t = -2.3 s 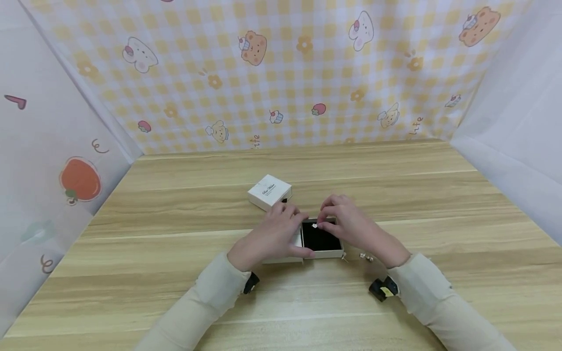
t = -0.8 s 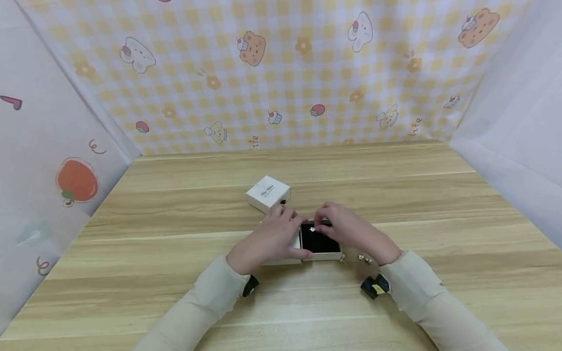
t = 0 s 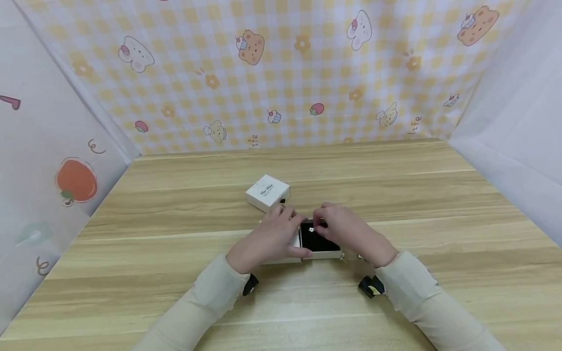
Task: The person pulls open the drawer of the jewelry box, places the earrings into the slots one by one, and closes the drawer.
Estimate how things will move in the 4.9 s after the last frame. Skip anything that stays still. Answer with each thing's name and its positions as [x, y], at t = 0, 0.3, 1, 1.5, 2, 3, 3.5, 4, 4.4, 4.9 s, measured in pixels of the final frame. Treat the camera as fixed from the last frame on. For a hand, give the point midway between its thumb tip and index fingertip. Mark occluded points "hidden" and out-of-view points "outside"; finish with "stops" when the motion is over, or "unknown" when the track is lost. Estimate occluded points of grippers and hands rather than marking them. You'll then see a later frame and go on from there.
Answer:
left hand: [307, 238] [307, 238] [307, 238] [307, 238] [307, 237] [307, 238] [307, 237] [307, 237] [306, 236] [312, 225]
right hand: [313, 231] [313, 230] [316, 227] [332, 222] [361, 241] [366, 250] [368, 248] [364, 242] [352, 234] [337, 225]

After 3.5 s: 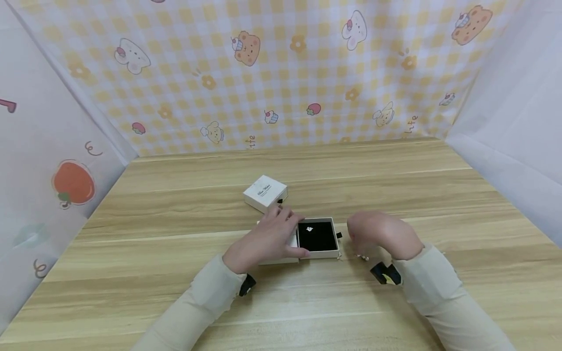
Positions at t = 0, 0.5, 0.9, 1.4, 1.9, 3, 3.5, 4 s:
small silver stud earring: [358, 255] hidden hidden hidden [318, 221] [316, 220] [312, 215] [308, 213]
left hand: [304, 237] [304, 237] [304, 236] [309, 224] [312, 221] [309, 223] [303, 218] [301, 216]
right hand: [365, 247] [360, 241] [349, 233] [333, 225] [321, 220] [318, 217] [316, 216] [311, 215]

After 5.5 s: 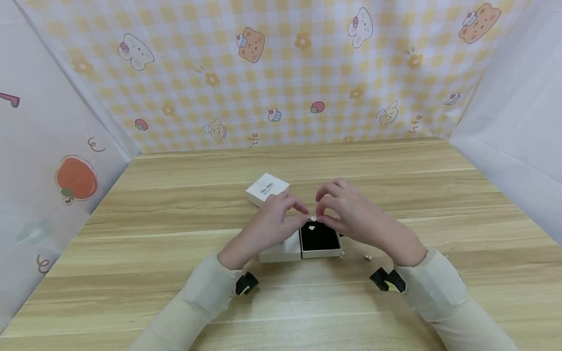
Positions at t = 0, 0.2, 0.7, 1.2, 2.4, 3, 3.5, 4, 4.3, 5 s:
small silver stud earring: [313, 218] [314, 221] [314, 233] [313, 240] [313, 243] stops
left hand: [305, 218] [305, 220] [308, 232] stops
right hand: [318, 220] [318, 224] [317, 235] [317, 240] [317, 244] [317, 245] [315, 246] [314, 245] [315, 245] [314, 237]

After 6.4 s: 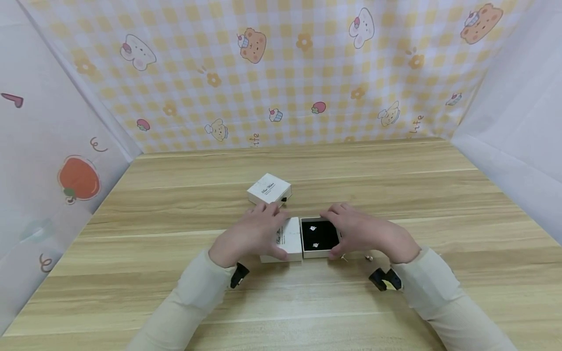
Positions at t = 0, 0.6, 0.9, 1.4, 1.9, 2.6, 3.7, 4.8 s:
black-lined jewelry box drawer: [321, 238] [320, 238] [320, 238] [318, 238] [316, 238] [314, 238] stops
right hand: [322, 236] [323, 237] [321, 237] [320, 237] [318, 237] [312, 237] [307, 237] [301, 238]

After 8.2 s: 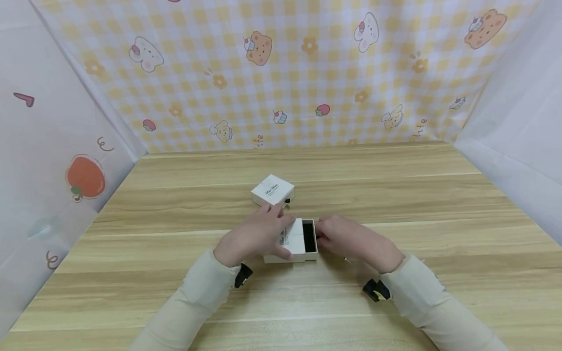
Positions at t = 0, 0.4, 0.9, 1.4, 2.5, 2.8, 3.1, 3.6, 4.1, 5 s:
right hand: [312, 243] [310, 240] [309, 238] [307, 238] [303, 239] [303, 232] [298, 230] [296, 233] [296, 236] [302, 241]

